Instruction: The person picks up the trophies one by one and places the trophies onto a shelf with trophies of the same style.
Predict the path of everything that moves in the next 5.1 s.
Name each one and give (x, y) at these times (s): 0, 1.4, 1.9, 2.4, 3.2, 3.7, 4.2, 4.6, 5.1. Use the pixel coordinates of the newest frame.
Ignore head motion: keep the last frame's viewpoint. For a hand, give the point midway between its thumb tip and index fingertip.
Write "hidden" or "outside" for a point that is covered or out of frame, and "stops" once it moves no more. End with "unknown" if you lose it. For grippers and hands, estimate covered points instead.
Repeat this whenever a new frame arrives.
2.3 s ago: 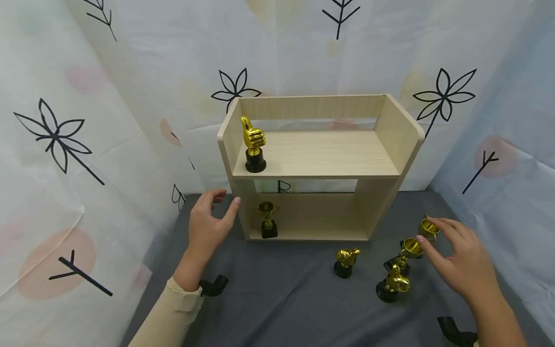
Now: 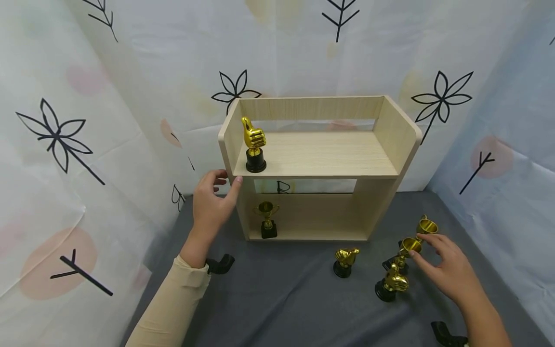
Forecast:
gold cup trophy with black base: (404, 255) (404, 255) (404, 255) (403, 254) (403, 255) (400, 253) (400, 250) (399, 249) (397, 246)
right hand: (412, 247) (409, 250) (408, 250) (406, 249) (404, 249) (402, 247) (403, 244) (403, 242) (401, 240)

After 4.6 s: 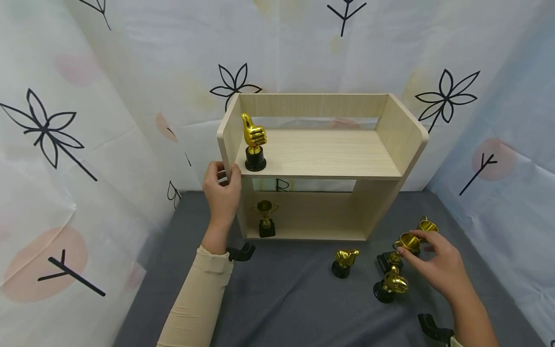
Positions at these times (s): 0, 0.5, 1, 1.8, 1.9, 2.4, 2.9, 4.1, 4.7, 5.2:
gold cup trophy with black base: (400, 251) (398, 248) (394, 246) (390, 245) (390, 245) (386, 244) (381, 242) (371, 237) (368, 235) (365, 234)
right hand: (404, 243) (402, 242) (398, 239) (393, 239) (392, 239) (388, 238) (384, 236) (372, 230) (369, 227) (366, 225)

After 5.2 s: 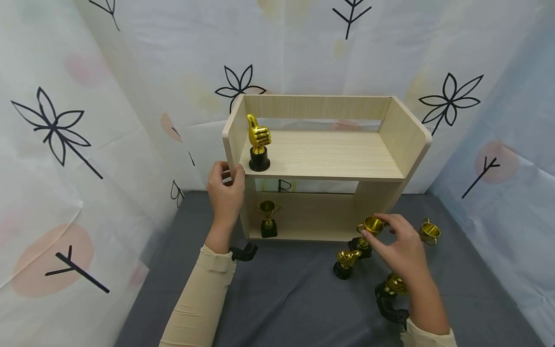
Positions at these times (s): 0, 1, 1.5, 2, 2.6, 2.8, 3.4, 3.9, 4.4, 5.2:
gold cup trophy with black base: (368, 235) (356, 233) (350, 232) (344, 231) (333, 229) (330, 229) (323, 227) (318, 226) (315, 225) (311, 226)
right hand: (369, 226) (358, 224) (351, 223) (345, 221) (332, 219) (329, 220) (321, 219) (317, 219) (315, 219) (310, 218)

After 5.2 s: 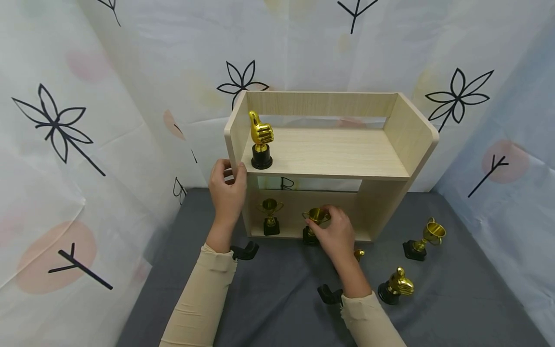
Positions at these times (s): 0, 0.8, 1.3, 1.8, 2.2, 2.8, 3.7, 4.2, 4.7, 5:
right hand: (313, 217) (309, 213) (308, 210) (307, 208) (306, 207) (307, 207) (311, 205) (314, 205) (317, 204) (319, 205)

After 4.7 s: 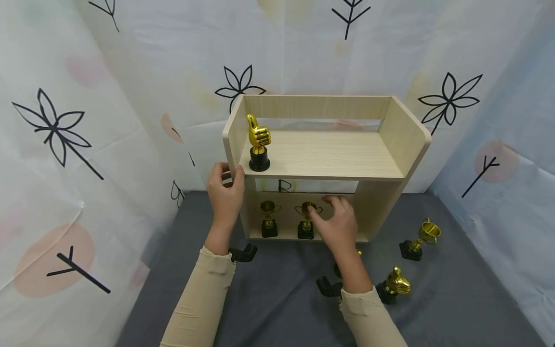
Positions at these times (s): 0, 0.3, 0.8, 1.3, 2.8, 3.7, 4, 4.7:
right hand: (315, 205) (316, 206) (319, 207) (321, 208) (341, 211) (355, 209) (359, 208) (374, 208)

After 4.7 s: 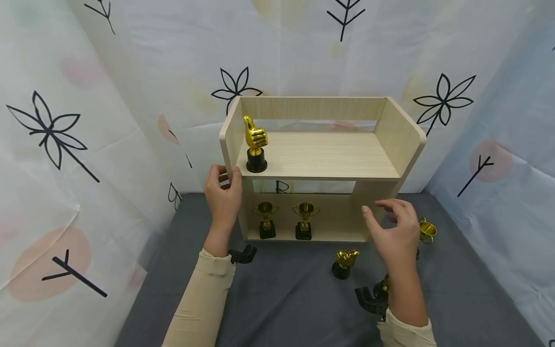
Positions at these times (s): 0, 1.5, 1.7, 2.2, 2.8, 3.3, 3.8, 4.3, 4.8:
right hand: (370, 208) (398, 220) (400, 221) (405, 223) (415, 228) (423, 231) (428, 234) (432, 235) (435, 235)

